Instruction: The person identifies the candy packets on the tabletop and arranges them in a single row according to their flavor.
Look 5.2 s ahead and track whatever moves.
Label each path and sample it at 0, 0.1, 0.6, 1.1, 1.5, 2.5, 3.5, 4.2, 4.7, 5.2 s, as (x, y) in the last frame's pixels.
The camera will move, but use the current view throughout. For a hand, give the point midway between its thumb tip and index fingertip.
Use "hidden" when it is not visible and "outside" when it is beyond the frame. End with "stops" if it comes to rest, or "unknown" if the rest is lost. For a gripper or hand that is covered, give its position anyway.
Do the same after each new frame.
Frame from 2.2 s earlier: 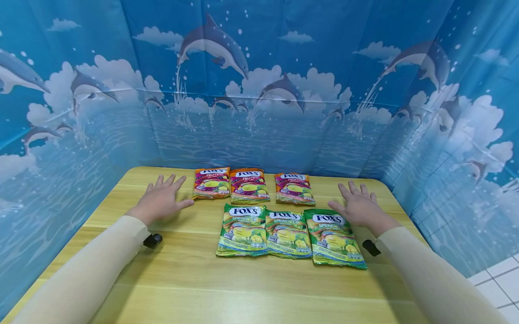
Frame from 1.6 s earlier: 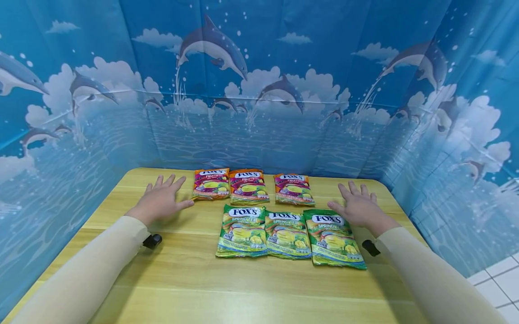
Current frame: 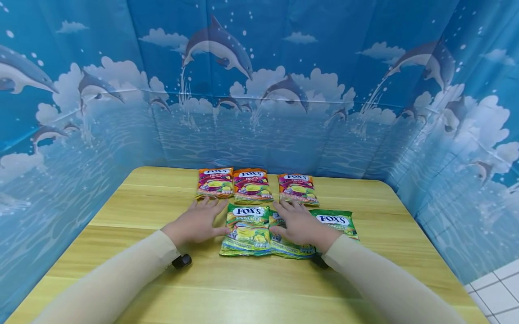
green Fox's candy packet: (247, 230) (247, 230) (247, 230) (247, 231) (247, 230) (234, 225) (166, 230) (139, 231) (132, 229) (128, 227)
right hand: (279, 215) (277, 218) (272, 224) (270, 225) (268, 227) (256, 223) (189, 227) (161, 231) (154, 229) (151, 227)

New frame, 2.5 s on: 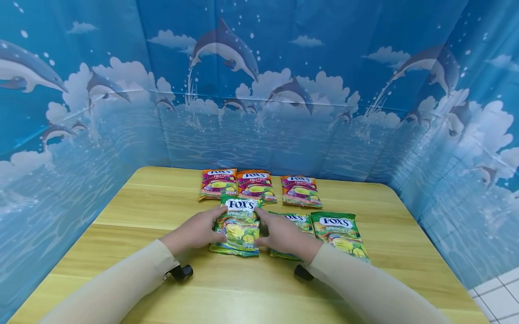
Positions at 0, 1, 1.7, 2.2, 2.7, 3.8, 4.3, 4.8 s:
green Fox's candy packet: (238, 226) (170, 230) (144, 230) (136, 228) (133, 226) stops
left hand: (236, 221) (174, 222) (144, 225) (137, 223) stops
right hand: (261, 224) (194, 227) (165, 230) (158, 228) stops

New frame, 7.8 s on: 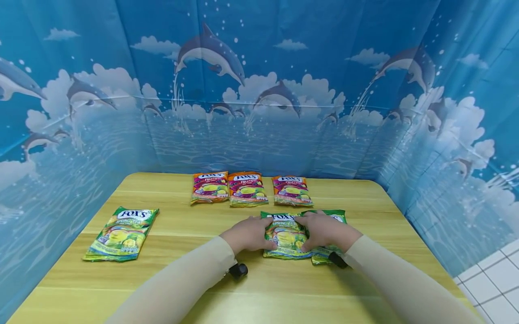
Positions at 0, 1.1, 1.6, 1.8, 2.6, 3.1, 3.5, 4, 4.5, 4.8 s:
green Fox's candy packet: (286, 235) (287, 235) (286, 234) (285, 234) (267, 230) (230, 225) (203, 228) (182, 230) (174, 232) (173, 233)
right hand: (304, 234) (303, 233) (302, 233) (302, 233) (284, 225) (250, 219) (224, 222) (205, 225) (197, 229) (195, 233)

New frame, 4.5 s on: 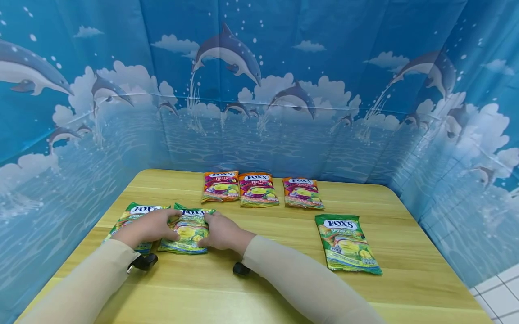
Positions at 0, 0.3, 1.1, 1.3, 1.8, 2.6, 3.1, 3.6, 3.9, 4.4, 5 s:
green Fox's candy packet: (347, 243) (347, 243) (347, 243) (347, 243) (347, 243) (347, 243) (347, 243) (347, 243) (347, 243) (347, 243) (368, 247)
left hand: (191, 226) (190, 227) (190, 229) (190, 229) (190, 229) (190, 230) (190, 229) (190, 230) (218, 214) (287, 218) (332, 236)

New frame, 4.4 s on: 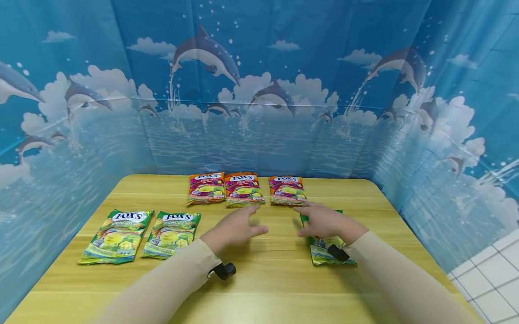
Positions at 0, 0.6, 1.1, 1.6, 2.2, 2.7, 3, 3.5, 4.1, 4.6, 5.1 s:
green Fox's candy packet: (326, 247) (331, 238) (332, 238) (332, 238) (332, 238) (315, 231) (294, 227) (261, 224) (234, 228) (224, 233) (223, 234)
left hand: (272, 216) (317, 231) (324, 237) unknown
right hand: (302, 221) (344, 235) (346, 237) (346, 238) (345, 237) (329, 231) (309, 226) (278, 224) (251, 227) (241, 230) (246, 230)

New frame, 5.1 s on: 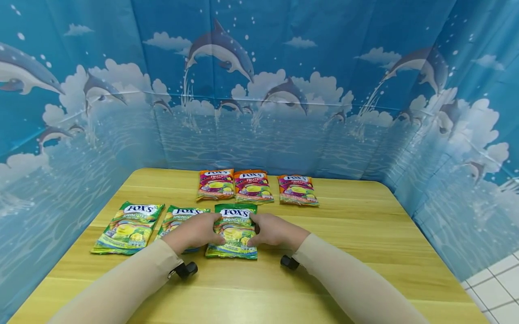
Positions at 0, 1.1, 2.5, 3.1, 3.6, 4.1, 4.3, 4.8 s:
left hand: (233, 228) (233, 232) (233, 233) (233, 234) (232, 234) (230, 238) (230, 236) (228, 204)
right hand: (255, 228) (253, 232) (253, 232) (253, 232) (253, 232) (254, 231) (254, 230) (247, 205)

